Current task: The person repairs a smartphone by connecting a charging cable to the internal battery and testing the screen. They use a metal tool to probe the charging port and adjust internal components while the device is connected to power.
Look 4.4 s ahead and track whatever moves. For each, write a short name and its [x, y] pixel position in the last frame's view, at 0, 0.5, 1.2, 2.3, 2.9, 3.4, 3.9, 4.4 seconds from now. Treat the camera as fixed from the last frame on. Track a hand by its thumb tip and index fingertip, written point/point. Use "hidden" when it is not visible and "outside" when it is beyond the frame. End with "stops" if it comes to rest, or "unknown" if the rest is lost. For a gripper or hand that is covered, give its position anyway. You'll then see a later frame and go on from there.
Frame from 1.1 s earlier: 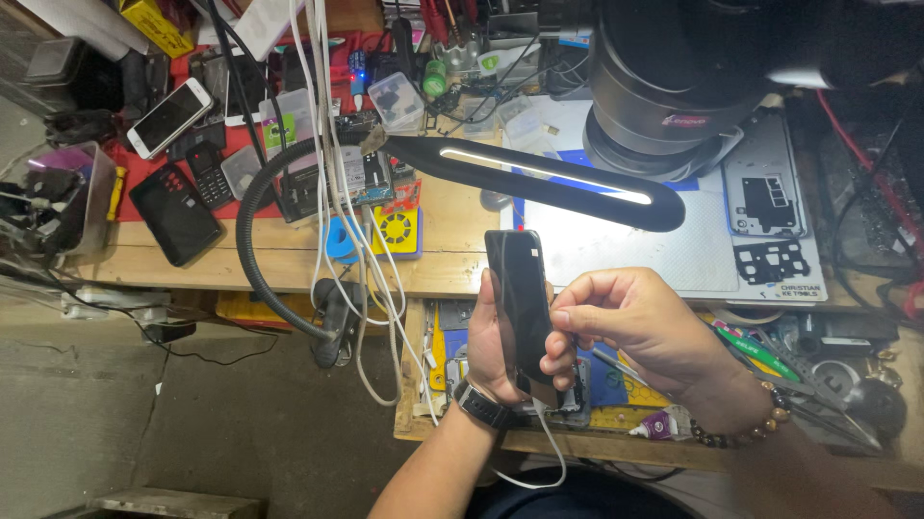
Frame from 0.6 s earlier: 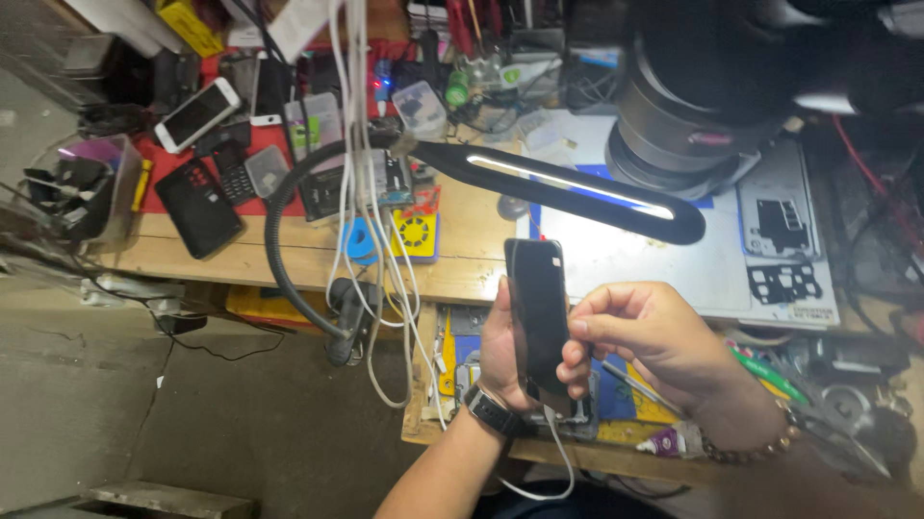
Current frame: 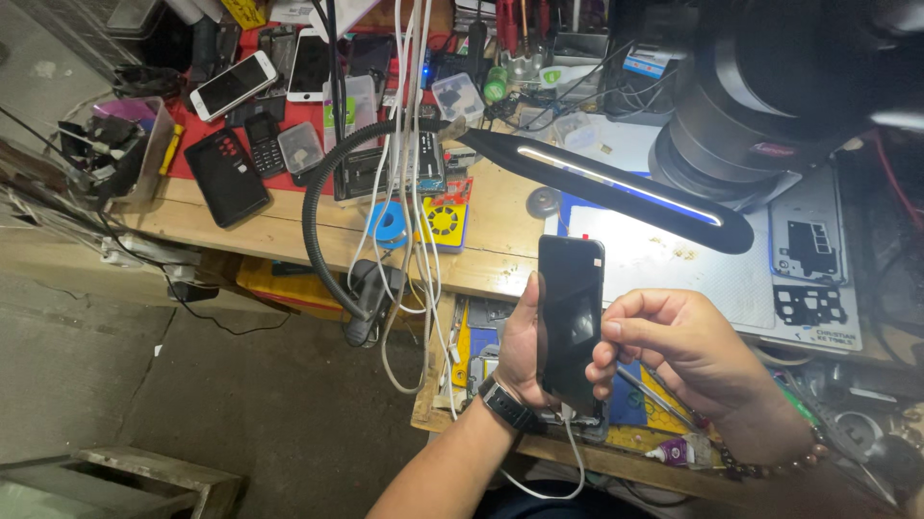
left hand: [525, 271]/[607, 307] [532, 274]/[612, 325] [529, 273]/[609, 315] stops

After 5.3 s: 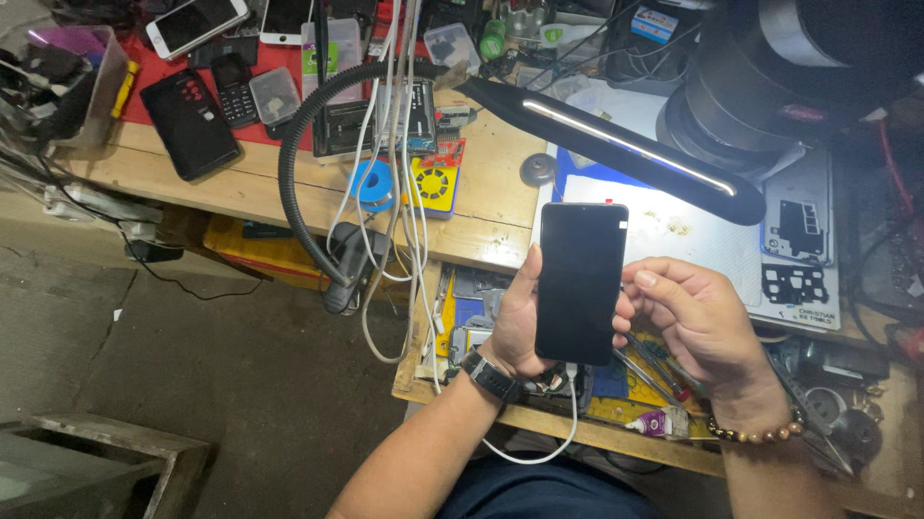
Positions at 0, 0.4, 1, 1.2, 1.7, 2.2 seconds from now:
right hand: [643, 278]/[622, 282] [642, 282]/[620, 280] [638, 274]/[615, 272] [637, 274]/[614, 271] [644, 277]/[623, 269] [672, 322]/[692, 299]

